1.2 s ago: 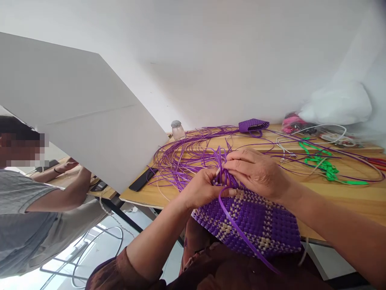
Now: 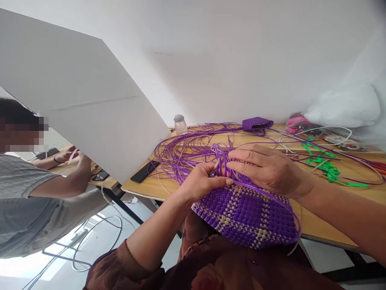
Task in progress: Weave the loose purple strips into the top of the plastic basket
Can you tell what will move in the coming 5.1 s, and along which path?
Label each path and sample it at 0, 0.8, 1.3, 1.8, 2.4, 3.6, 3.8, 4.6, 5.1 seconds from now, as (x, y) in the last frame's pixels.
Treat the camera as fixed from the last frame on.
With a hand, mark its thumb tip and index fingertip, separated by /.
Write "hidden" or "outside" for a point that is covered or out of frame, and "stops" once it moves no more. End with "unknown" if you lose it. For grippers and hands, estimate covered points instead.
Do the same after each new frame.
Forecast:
purple and beige woven basket: (247, 213) (248, 209) (252, 216) (254, 223) (254, 224) (254, 219) (253, 223) (252, 227) (254, 221)
left hand: (235, 183)/(231, 178) (246, 175)/(238, 176) (252, 175)/(242, 175) (252, 185)/(243, 178) (253, 186)/(246, 177) (243, 182)/(235, 177) (244, 182)/(237, 178) (241, 176)/(236, 176) (246, 180)/(240, 176)
right hand: (240, 171)/(230, 167) (247, 160)/(264, 163) (256, 177)/(255, 183) (253, 181)/(253, 184) (245, 175)/(243, 176) (252, 176)/(251, 181) (251, 177)/(245, 178) (246, 189)/(241, 186) (238, 169)/(242, 175)

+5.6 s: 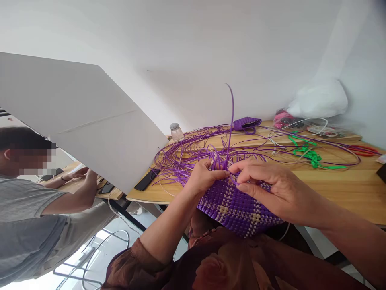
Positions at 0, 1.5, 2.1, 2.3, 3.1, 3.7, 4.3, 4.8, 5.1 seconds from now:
purple and beige woven basket: (239, 206) (243, 199) (244, 201) (246, 202) (242, 206) (239, 206) (239, 206) (246, 200) (245, 200)
left hand: (230, 174)/(225, 172) (233, 172)/(226, 170) (232, 170)/(229, 167) (232, 169)/(228, 165) (230, 168)/(226, 166) (228, 165)/(223, 166) (229, 170)/(223, 175) (233, 172)/(225, 177) (229, 175)/(225, 173)
right hand: (241, 183)/(241, 188) (224, 153)/(224, 154) (213, 161)/(215, 167) (211, 159)/(214, 165) (232, 178)/(234, 184) (232, 186)/(238, 195) (228, 187)/(235, 195) (232, 132)/(237, 138) (241, 131)/(245, 139)

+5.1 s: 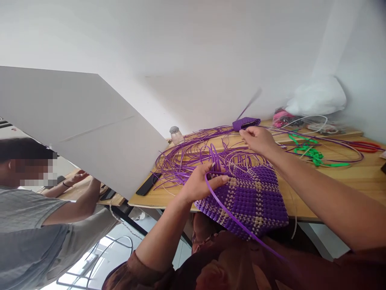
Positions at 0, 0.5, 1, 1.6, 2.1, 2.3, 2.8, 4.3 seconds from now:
left hand: (229, 177)/(225, 174) (220, 178)/(213, 179) (219, 177)/(221, 171) (225, 175)/(223, 173) (226, 173)/(224, 170) (227, 173)/(225, 169) (230, 174)/(225, 170) (226, 176)/(223, 171)
right hand: (240, 131)/(244, 139) (219, 176)/(219, 184) (226, 166)/(217, 165) (225, 161)/(218, 161) unknown

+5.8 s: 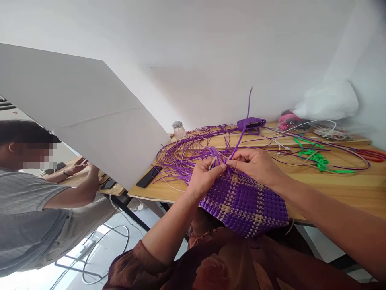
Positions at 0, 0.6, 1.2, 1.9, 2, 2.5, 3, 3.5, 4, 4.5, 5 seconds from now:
right hand: (226, 161)/(231, 165) (243, 175)/(245, 181) (257, 159)/(255, 162) (251, 167)/(255, 174) (247, 174)/(250, 179) (227, 164)/(228, 161) unknown

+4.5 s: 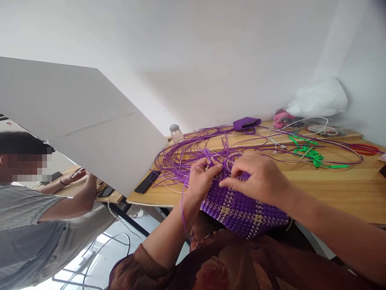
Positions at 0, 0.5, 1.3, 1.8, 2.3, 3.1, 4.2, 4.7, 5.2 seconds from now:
left hand: (224, 165)/(219, 166) (222, 162)/(218, 166) (229, 169)/(223, 170) (228, 171)/(222, 169) (220, 177)/(217, 170) (220, 175)/(222, 171) (222, 174)/(221, 171) stops
right hand: (221, 175)/(235, 176) (229, 186)/(239, 198) (228, 167)/(233, 179) (237, 129)/(242, 133) (216, 148)/(213, 157) (223, 160)/(212, 161) (227, 159)/(223, 161) (214, 168)/(213, 171) (227, 162)/(219, 164)

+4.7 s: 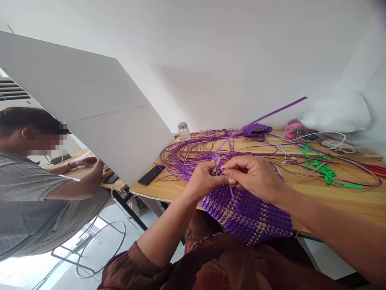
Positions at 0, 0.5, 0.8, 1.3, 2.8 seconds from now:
left hand: (235, 180)/(229, 176) (234, 178)/(230, 172) (234, 178)/(230, 176) (233, 178)/(229, 171) (229, 172)/(229, 172)
right hand: (225, 170)/(222, 172) (238, 165)/(230, 166) (229, 171)/(229, 179) (240, 171)/(237, 175) (236, 190)/(223, 190)

